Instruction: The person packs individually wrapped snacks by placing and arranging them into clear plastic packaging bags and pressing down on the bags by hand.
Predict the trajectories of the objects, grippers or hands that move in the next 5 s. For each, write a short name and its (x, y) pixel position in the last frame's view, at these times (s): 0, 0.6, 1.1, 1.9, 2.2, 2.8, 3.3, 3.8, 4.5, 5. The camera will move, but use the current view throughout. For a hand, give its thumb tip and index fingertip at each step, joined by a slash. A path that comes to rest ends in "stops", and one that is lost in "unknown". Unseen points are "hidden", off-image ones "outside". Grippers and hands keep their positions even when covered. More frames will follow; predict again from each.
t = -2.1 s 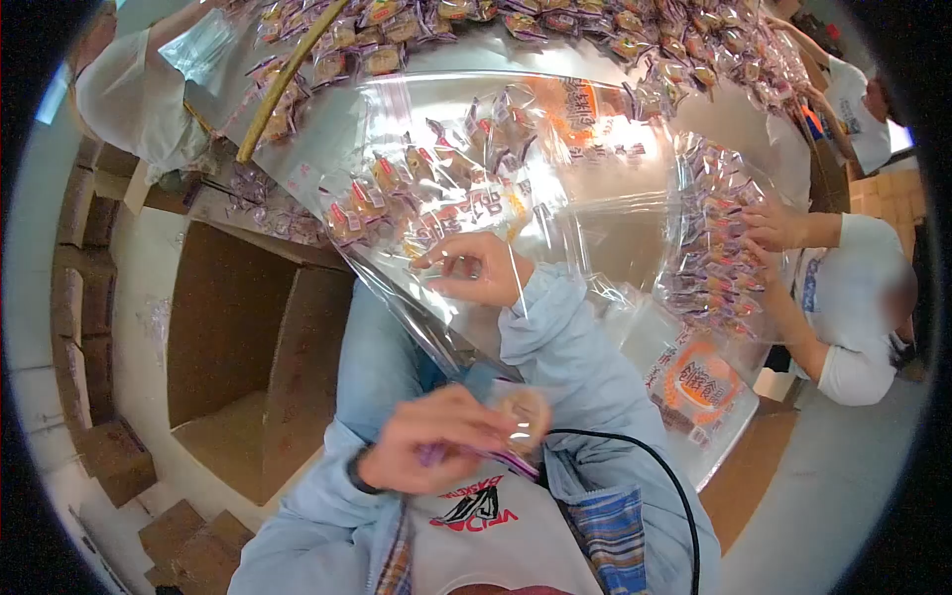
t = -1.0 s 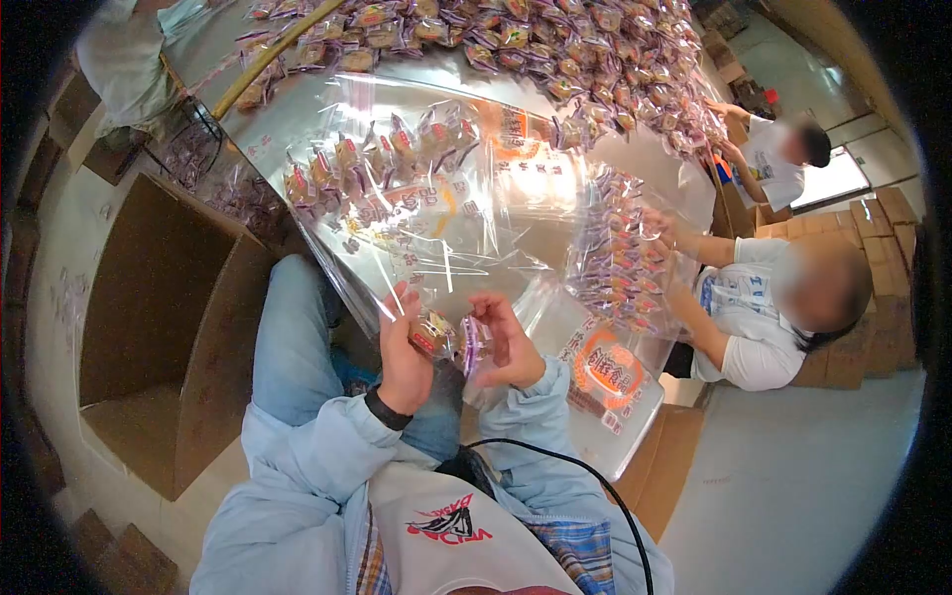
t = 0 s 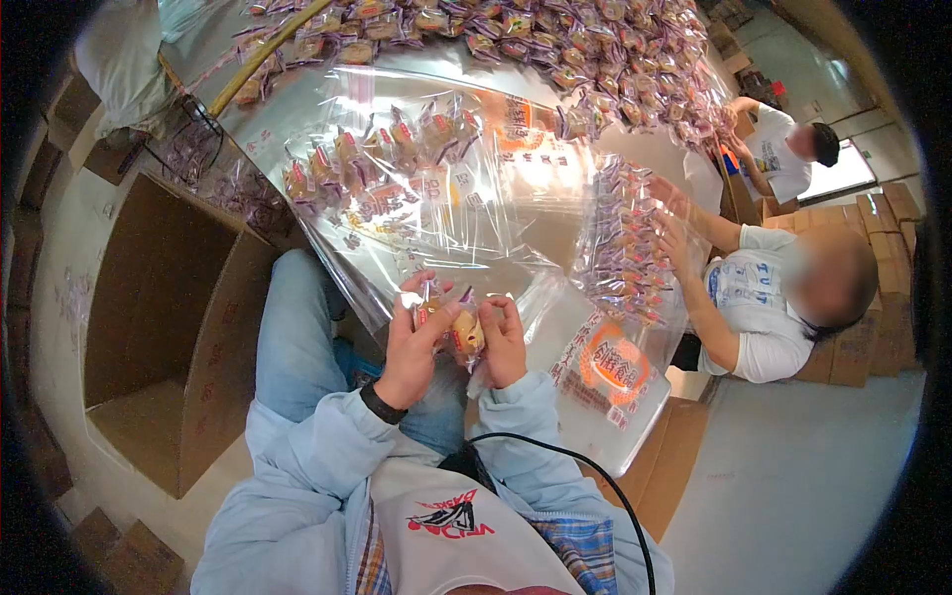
clear printed plastic bag: (405, 205) (405, 205) (412, 216) (424, 232) (411, 235) (414, 229) (410, 234) (392, 223) (401, 217) (403, 209)
handful of purple-edged wrapped snacks: (451, 324) (450, 319) (476, 294) (466, 288) (457, 302) (539, 362) (457, 244) (453, 170) (460, 147) (456, 129)
row of wrapped snacks: (379, 152) (379, 152) (379, 152) (379, 152) (379, 152) (379, 152) (379, 152) (379, 152) (359, 157) (357, 155)
left hand: (447, 305)/(433, 273) (431, 302)/(435, 277) (454, 233)/(400, 202) (405, 268)/(383, 238) (431, 321)/(407, 283) (436, 337)/(404, 268) (410, 235)/(408, 215) (368, 244)/(383, 220) (432, 175)/(414, 138) (407, 150)/(408, 133)
right hand: (486, 308)/(480, 306) (445, 349)/(461, 300) (463, 323)/(460, 285) (446, 294)/(457, 254) (483, 293)/(473, 267) (529, 376)/(552, 336) (432, 266)/(451, 230) (412, 239)/(415, 199) (436, 158)/(462, 136) (422, 150)/(437, 134)

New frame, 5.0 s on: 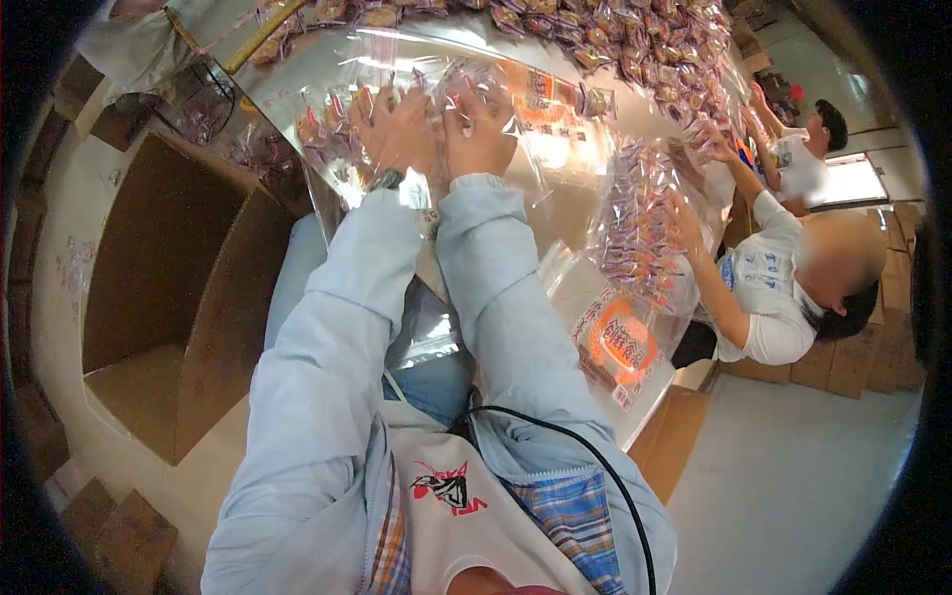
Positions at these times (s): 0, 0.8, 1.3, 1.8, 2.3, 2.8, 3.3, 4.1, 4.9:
clear printed plastic bag: (419, 171) (428, 171) (414, 155) (407, 156) (408, 156) (407, 161) (400, 154) (389, 146) (384, 144)
handful of purple-edged wrapped snacks: (479, 92) (469, 87) (455, 84) (451, 97) (446, 82) (448, 79) stops
row of wrapped snacks: (375, 116) (367, 110) (352, 103) (344, 100) (343, 98) (346, 99) (348, 89) (349, 71) (355, 69)
left hand: (427, 111)/(429, 95) (426, 116)/(419, 90) (411, 111)/(409, 78) (398, 102)/(399, 80) (400, 108)/(396, 77) (397, 104)/(386, 78) (420, 97)/(409, 54) (403, 92)/(387, 49) (343, 93)/(345, 56)
right hand: (443, 111)/(459, 97) (437, 104)/(449, 88) (447, 126)/(460, 82) (436, 138)/(458, 109) (428, 105)/(430, 75) (416, 116)/(407, 82) (429, 106)/(439, 60) (424, 92)/(428, 54) (405, 93)/(412, 62)

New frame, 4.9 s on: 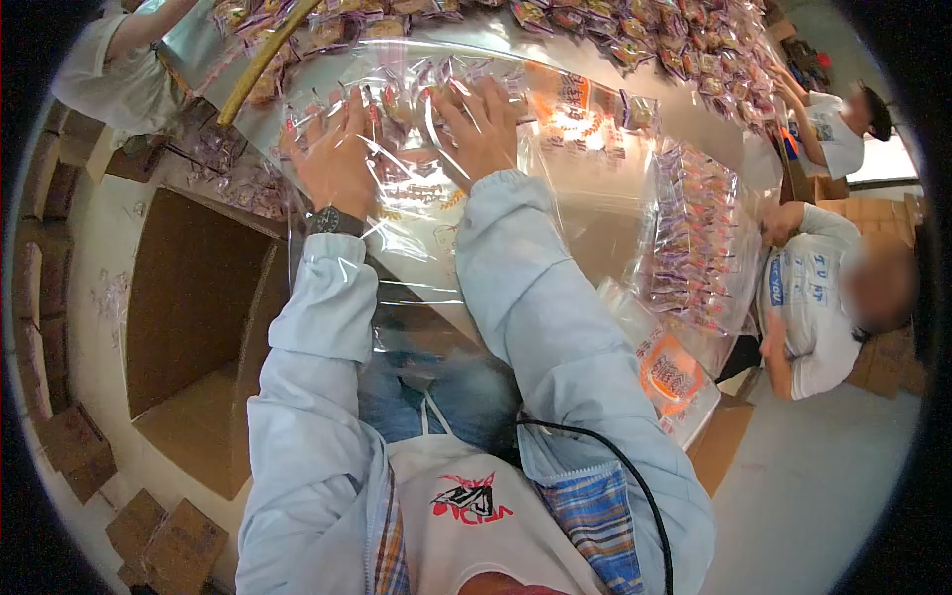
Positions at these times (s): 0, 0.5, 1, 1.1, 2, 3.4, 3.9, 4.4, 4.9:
clear printed plastic bag: (414, 193) (405, 188) (395, 178) (404, 178) (401, 177) (416, 192) (452, 205) (449, 219) (441, 220)
handful of purple-edged wrapped snacks: (479, 101) (477, 98) (479, 91) (488, 93) (489, 96) (493, 99) (491, 115) stops
row of wrapped snacks: (364, 119) (358, 113) (360, 99) (367, 100) (373, 95) (385, 100) (383, 121) stops
left hand: (357, 137)/(352, 94) (367, 131)/(347, 87) (375, 121)/(354, 80) (383, 123)/(373, 83) (394, 104)/(397, 73) (503, 130)/(531, 105) (516, 136)/(535, 119) (506, 155)/(523, 128) (524, 163)/(536, 129)
right hand: (430, 130)/(433, 93) (419, 119)/(397, 92) (404, 119)/(424, 71) (420, 123)/(433, 73) (438, 102)/(435, 75) (435, 324)/(434, 296) (536, 250)/(545, 216) (532, 288)/(544, 261) (541, 271)/(566, 230)

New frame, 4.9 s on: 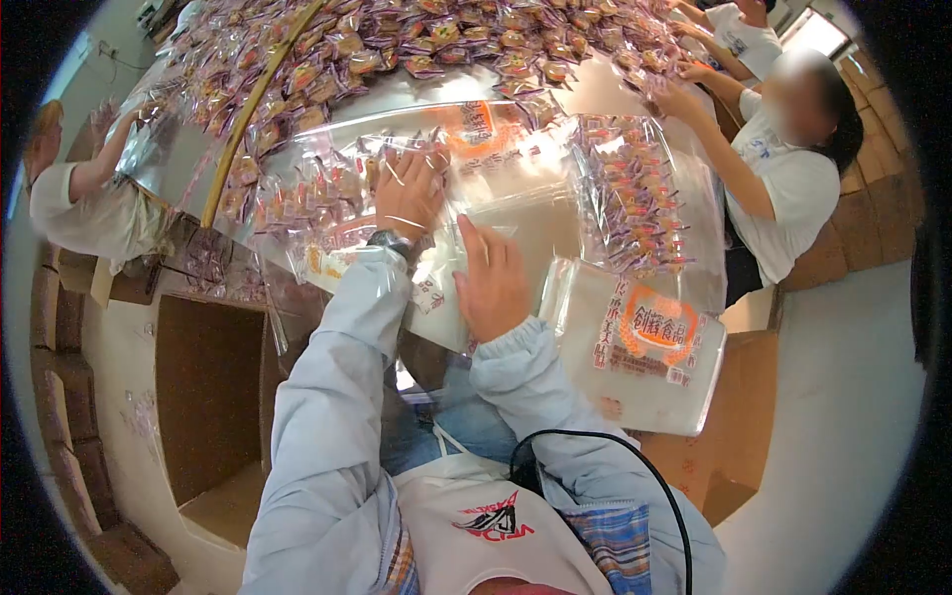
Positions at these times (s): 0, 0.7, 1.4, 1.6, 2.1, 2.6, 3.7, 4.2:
clear printed plastic bag: (379, 250) (384, 257) (368, 256) (366, 248) (382, 248) (394, 243) (360, 279) (342, 299)
row of wrapped snacks: (315, 193) (319, 200) (330, 210) stops
handful of purple-edged wrapped snacks: hidden hidden hidden hidden hidden (518, 73) (447, 394) (410, 235)
left hand: (439, 187)/(437, 156) (371, 205)/(370, 169) (368, 325)/(333, 294) (380, 321)/(347, 282) (428, 306)/(410, 263) (400, 368)/(366, 315) (341, 323)/(337, 309) (357, 351)/(349, 342)
right hand: (466, 261)/(462, 217) (483, 270)/(468, 255) (344, 284)/(316, 252) (352, 285)/(335, 254) (473, 99)/(490, 72) (502, 82)/(513, 53) (425, 383)/(423, 354) (395, 262)/(397, 209)

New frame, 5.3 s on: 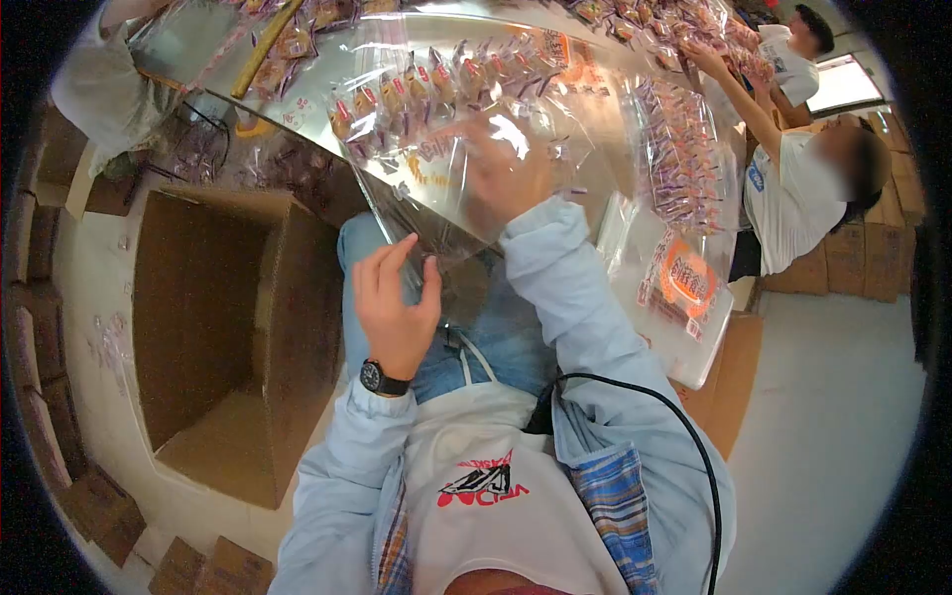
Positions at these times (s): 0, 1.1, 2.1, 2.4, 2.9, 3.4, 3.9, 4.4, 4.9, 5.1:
handful of purple-edged wrapped snacks: (483, 156) (402, 167) (419, 162) (413, 166) (399, 173) (410, 168) (403, 170) (403, 170) (400, 165) (408, 162)
left hand: (423, 260)/(411, 237) (428, 264)/(425, 254) (418, 261)/(405, 249) (418, 260)/(405, 246) (326, 220)/(323, 191) (397, 186)/(375, 169) (387, 252)/(378, 222) (447, 274)/(425, 238) (427, 266)/(423, 249) (426, 275)/(410, 248)
right hand: (463, 156)/(465, 115) (399, 193)/(406, 143) (457, 157)/(479, 123) (431, 174)/(446, 137) (396, 205)/(413, 154) (429, 190)/(430, 141) (479, 191)/(493, 150) (472, 162)/(489, 139) (434, 189)/(449, 132) (443, 193)/(467, 137)

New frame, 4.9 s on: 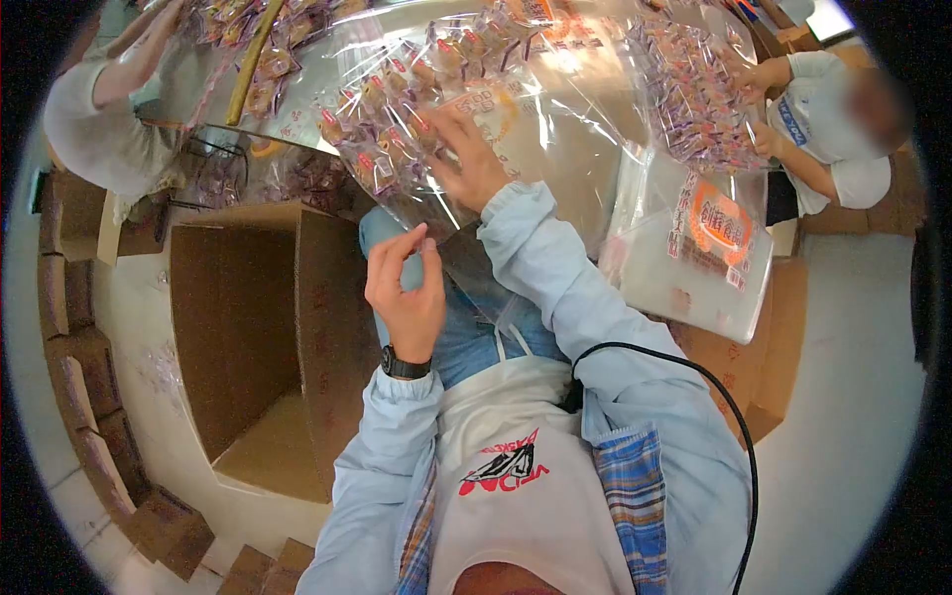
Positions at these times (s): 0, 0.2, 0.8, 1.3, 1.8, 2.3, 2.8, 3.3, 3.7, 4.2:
handful of purple-edged wrapped snacks: hidden hidden hidden hidden outside outside outside outside outside (569, 237)
left hand: (428, 243)/(420, 227) (430, 252)/(408, 228) (426, 272)/(387, 240) (424, 237)/(372, 211) (423, 242)/(387, 230) (417, 240)/(388, 230) (417, 237)/(396, 229) (406, 235)/(392, 229) (400, 230)/(390, 225) (400, 219)/(383, 208)
right hand: (431, 168)/(432, 110) (440, 170)/(449, 111) (519, 265)/(507, 251) outside outside outside outside outside outside (614, 242)/(585, 195)

